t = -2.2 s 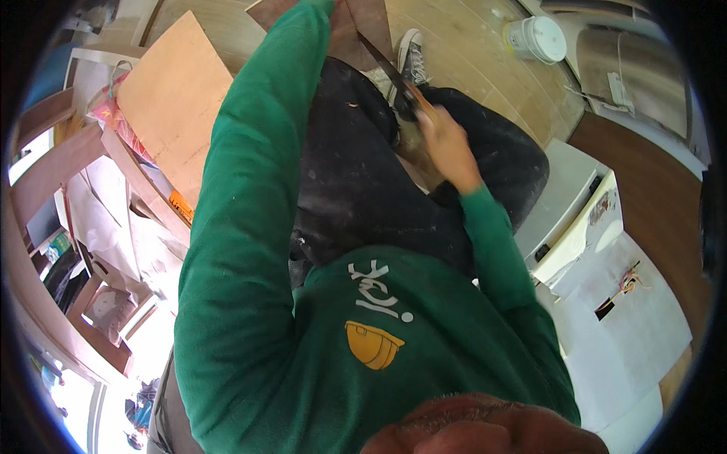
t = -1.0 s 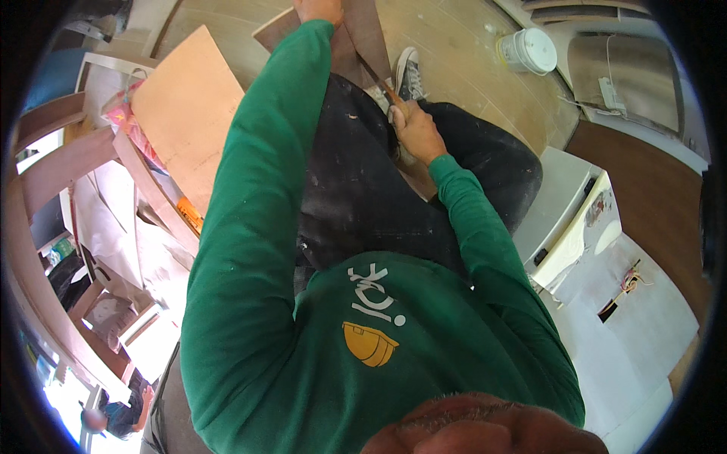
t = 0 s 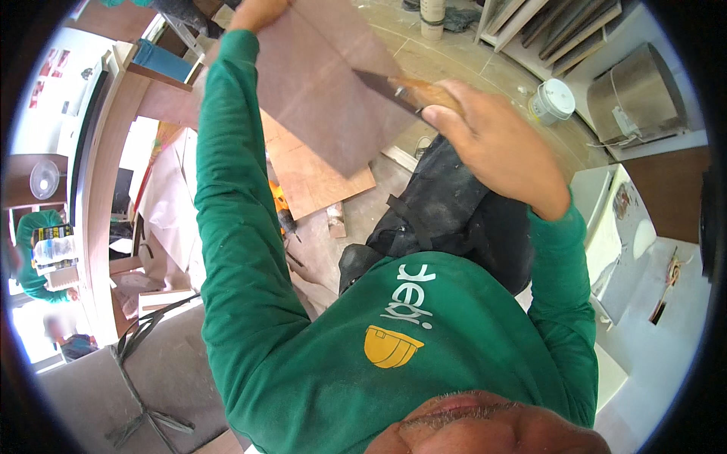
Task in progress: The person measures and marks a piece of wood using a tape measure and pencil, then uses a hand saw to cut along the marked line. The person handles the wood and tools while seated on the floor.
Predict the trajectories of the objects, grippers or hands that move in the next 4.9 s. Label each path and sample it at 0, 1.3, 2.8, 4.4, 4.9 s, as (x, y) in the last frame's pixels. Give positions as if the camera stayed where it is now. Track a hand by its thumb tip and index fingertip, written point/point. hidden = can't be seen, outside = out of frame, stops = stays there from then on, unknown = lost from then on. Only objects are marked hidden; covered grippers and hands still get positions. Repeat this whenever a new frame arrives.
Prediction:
hand saw with wooden handle: (403, 91) (388, 109) (405, 111) (387, 107) (391, 110)
pinkish-brown plywood sheet: (324, 79) (352, 130) stops
left hand: outside (331, 79)/(307, 69) (331, 79)/(303, 67) (332, 81)/(307, 75) (338, 83)/(311, 76)
right hand: (437, 112)/(448, 98) (420, 137)/(429, 121) (444, 133)/(446, 116) (429, 131)/(414, 105) (431, 132)/(417, 107)

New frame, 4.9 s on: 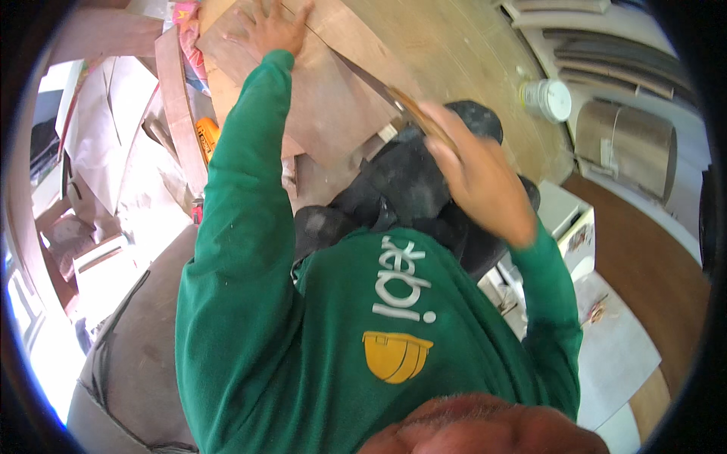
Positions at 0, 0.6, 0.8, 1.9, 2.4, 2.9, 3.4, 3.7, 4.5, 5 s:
hand saw with wooden handle: (392, 95) (447, 142) (408, 107) (374, 81) (374, 80) (368, 77) (375, 82) (453, 145) (364, 82) (374, 85)
right hand: (438, 147)/(429, 104) (493, 195)/(484, 145) (453, 162)/(445, 118) (413, 127)/(409, 92) (407, 123)/(403, 89) (406, 124)/(402, 89) (417, 128)/(412, 93) (498, 199)/(489, 149) (392, 115)/(388, 82) (408, 128)/(405, 94)

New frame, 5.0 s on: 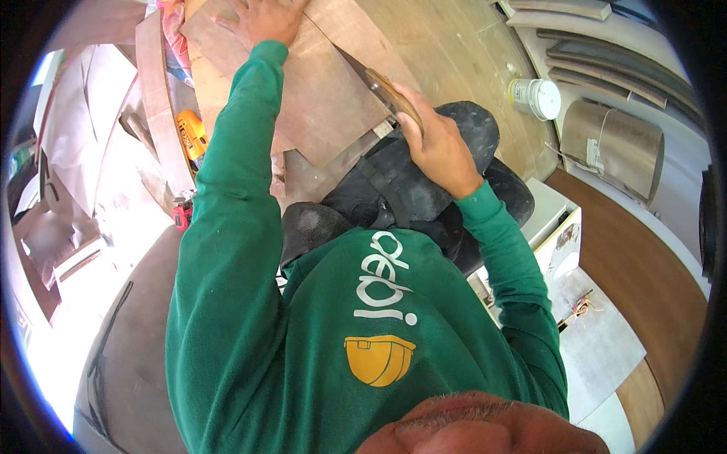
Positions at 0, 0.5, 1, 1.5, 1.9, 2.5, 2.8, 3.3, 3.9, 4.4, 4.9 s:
hand saw with wooden handle: (373, 79) (379, 89) (426, 126) (453, 151) (379, 85) (378, 84) (461, 162) (476, 170) (466, 160) stops
right hand: (408, 126)/(405, 90) (417, 139)/(413, 104) (469, 187)/(467, 139) (500, 219)/(498, 170) (406, 120)/(401, 87) (409, 129)/(407, 92) (500, 222)/(497, 172) (516, 230)/(513, 181) (502, 216)/(498, 169) (507, 216)/(504, 167) (507, 221)/(507, 172)

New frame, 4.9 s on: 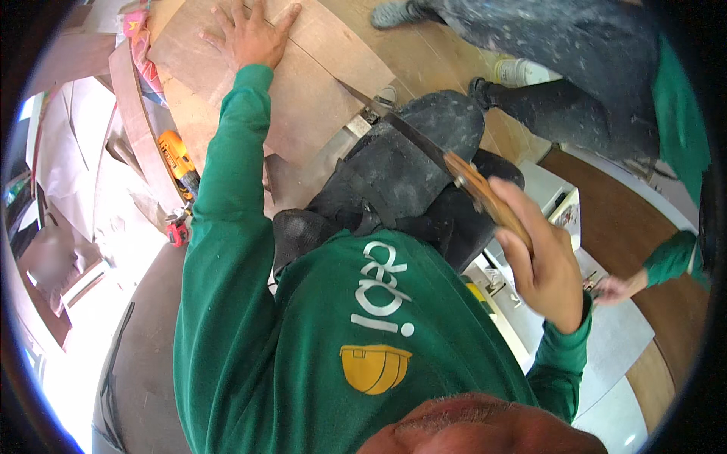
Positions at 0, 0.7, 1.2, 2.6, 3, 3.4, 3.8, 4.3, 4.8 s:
hand saw with wooden handle: (446, 161) (396, 117) (430, 135) (439, 155) (382, 105) (355, 89) (399, 123) (454, 123) (510, 201)
pinkish-brown plywood sheet: (276, 75) (278, 73) (276, 75) (255, 62) (250, 48) (248, 48) (247, 48) (234, 65) (231, 51)
right hand: (491, 220)/(488, 167) (442, 173)/(437, 124) (468, 186)/(463, 134) (486, 227)/(488, 168) (399, 142)/(396, 99) (368, 114)/(363, 82) (422, 174)/(418, 128) (533, 198)/(520, 139) (532, 289)/(541, 246)

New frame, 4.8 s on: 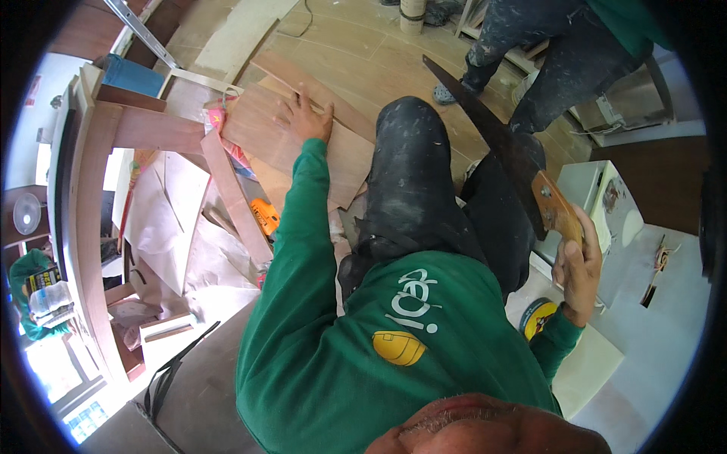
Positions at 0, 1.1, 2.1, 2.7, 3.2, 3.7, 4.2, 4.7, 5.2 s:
hand saw with wooden handle: (523, 176) (544, 251) hidden hidden hidden hidden hidden hidden hidden
narrow plywood strip: (316, 93) (275, 90) (440, 130) (436, 145) (437, 147) (435, 143) (436, 142) (419, 113) (409, 139)
left hand: (333, 105)/(301, 83) (245, 97)/(234, 85) (424, 138)/(420, 119) (338, 185)/(315, 170) (305, 183)/(278, 175) (314, 161)/(272, 168) (302, 158)/(282, 164) (279, 162)/(268, 157) (313, 163)/(275, 166)
right hand: (573, 239)/(574, 207) (523, 317)/(538, 302) (461, 175)/(464, 156) (448, 167)/(444, 158) (448, 167)/(445, 158) (449, 164)/(447, 158) (448, 162)/(444, 156) (445, 154)/(442, 143) (432, 155)/(426, 157)

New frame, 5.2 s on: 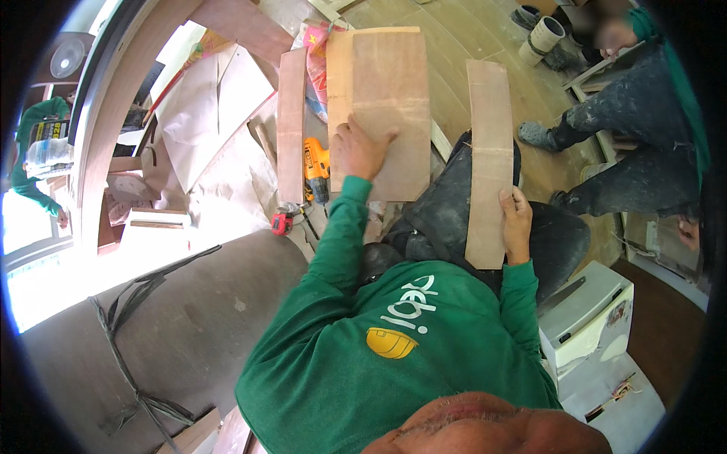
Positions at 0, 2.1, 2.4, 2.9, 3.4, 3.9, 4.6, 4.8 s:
pinkish-brown plywood sheet: (391, 111) (278, 174) stops
narrow plywood strip: (490, 162) (536, 167) (555, 165) (546, 133) (530, 123) (529, 142) (525, 152) (537, 139)
wide tan plywood panel with sticker: (340, 85) (414, 125) (446, 145) (472, 174) (464, 155) (459, 160) (450, 162) (461, 156)
left hand: (385, 132)/(345, 116) (469, 143)/(475, 161) (501, 142)/(537, 162) (493, 149)/(527, 160) (471, 139)/(505, 140) (423, 122)/(450, 114) (413, 146)/(410, 127) (428, 141)/(427, 125)
right hand: (503, 190)/(495, 186) (533, 201)/(532, 190) (559, 200)/(568, 181) (542, 200)/(554, 182) (530, 191)/(544, 172) (522, 198)/(533, 180) (526, 188)/(525, 170) (533, 185)/(529, 164)

